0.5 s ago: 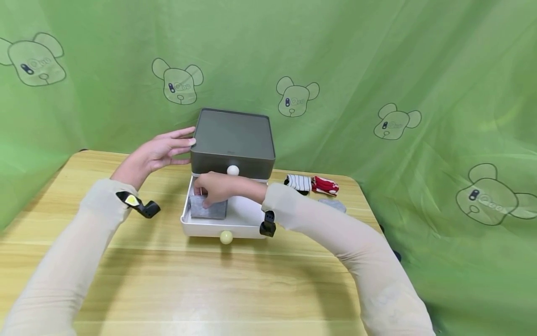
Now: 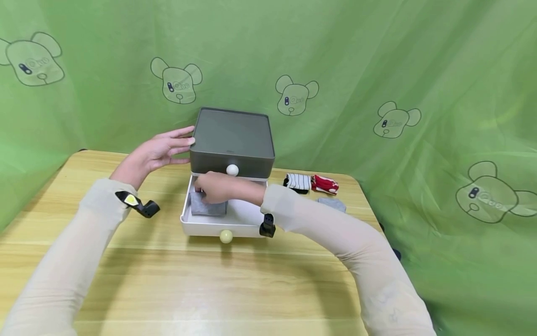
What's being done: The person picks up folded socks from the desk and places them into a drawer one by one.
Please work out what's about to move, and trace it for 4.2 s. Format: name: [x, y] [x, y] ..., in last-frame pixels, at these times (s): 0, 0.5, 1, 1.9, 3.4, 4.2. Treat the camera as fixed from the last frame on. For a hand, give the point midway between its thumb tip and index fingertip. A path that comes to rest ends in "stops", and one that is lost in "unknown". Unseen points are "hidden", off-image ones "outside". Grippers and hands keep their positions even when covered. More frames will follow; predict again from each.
folded gray sock: [332, 205] [332, 205] [332, 205] [332, 205] [332, 210] [319, 200]
right hand: [219, 198] [218, 188] [283, 176] [343, 197] [339, 207] [328, 198]

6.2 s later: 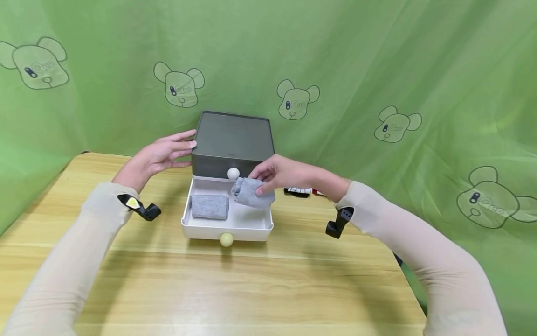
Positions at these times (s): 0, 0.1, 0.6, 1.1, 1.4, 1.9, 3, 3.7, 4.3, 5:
folded gray sock: [253, 193] [252, 195] [250, 205] [250, 208] [250, 208] [249, 207] [252, 200] stops
white drawer with yellow knob: [228, 216] [228, 216] [228, 216] [228, 216] [228, 216] [228, 216] [228, 216] [228, 216] [228, 213] [229, 201]
right hand: [267, 190] [265, 192] [261, 201] [260, 205] [259, 204] [258, 202] [250, 214] [240, 259] [235, 246] [238, 227]

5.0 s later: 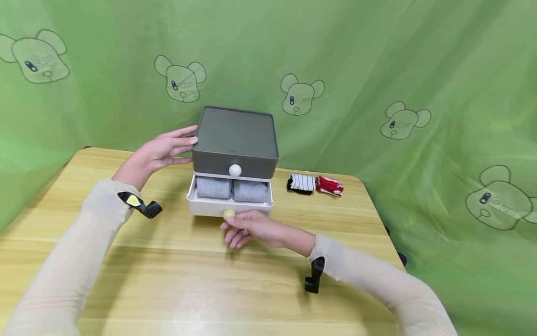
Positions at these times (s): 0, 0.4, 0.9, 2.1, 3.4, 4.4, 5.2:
white drawer with yellow knob: [231, 199] [231, 193] [232, 186] stops
yellow drawer with gray knob: hidden [224, 202] [224, 202] [224, 202] [229, 200] [228, 208] [227, 219]
right hand: [239, 225] [239, 212] [241, 200] [246, 205] [241, 208] [240, 223] [238, 246]

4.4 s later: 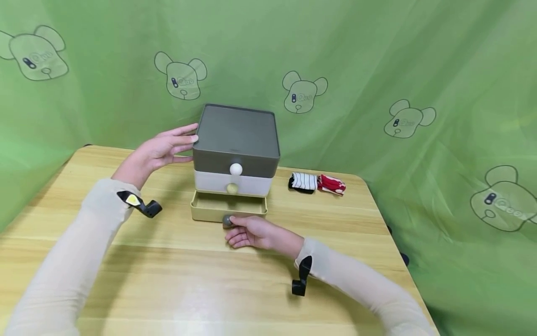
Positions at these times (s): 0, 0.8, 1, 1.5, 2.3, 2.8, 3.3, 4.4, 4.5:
yellow drawer with gray knob: [229, 207] [228, 219] [226, 223] stops
right hand: [241, 222] [239, 246] [238, 252] [239, 256] [252, 233] [297, 183] [311, 171] [313, 182] [313, 182]

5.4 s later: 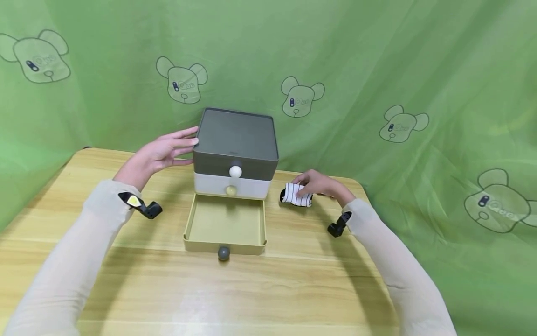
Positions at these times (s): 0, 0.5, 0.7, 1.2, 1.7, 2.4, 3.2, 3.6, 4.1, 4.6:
white and black striped sock: [296, 195] [289, 202] [280, 205] [250, 211] [225, 213] [216, 216] [209, 222] [210, 221] [208, 224] [208, 225]
right hand: [307, 191] [299, 198] [289, 201] [259, 207] [234, 209] [226, 212] [221, 216] [228, 214] stops

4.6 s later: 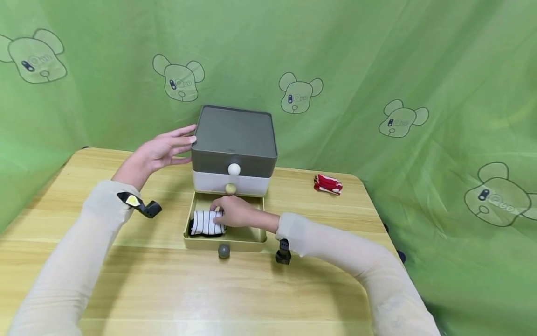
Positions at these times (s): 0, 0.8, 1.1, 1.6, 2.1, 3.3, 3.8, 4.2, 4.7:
right hand: [227, 215] [251, 205] [281, 197] [329, 171] [343, 169] [339, 185] [339, 186] stops

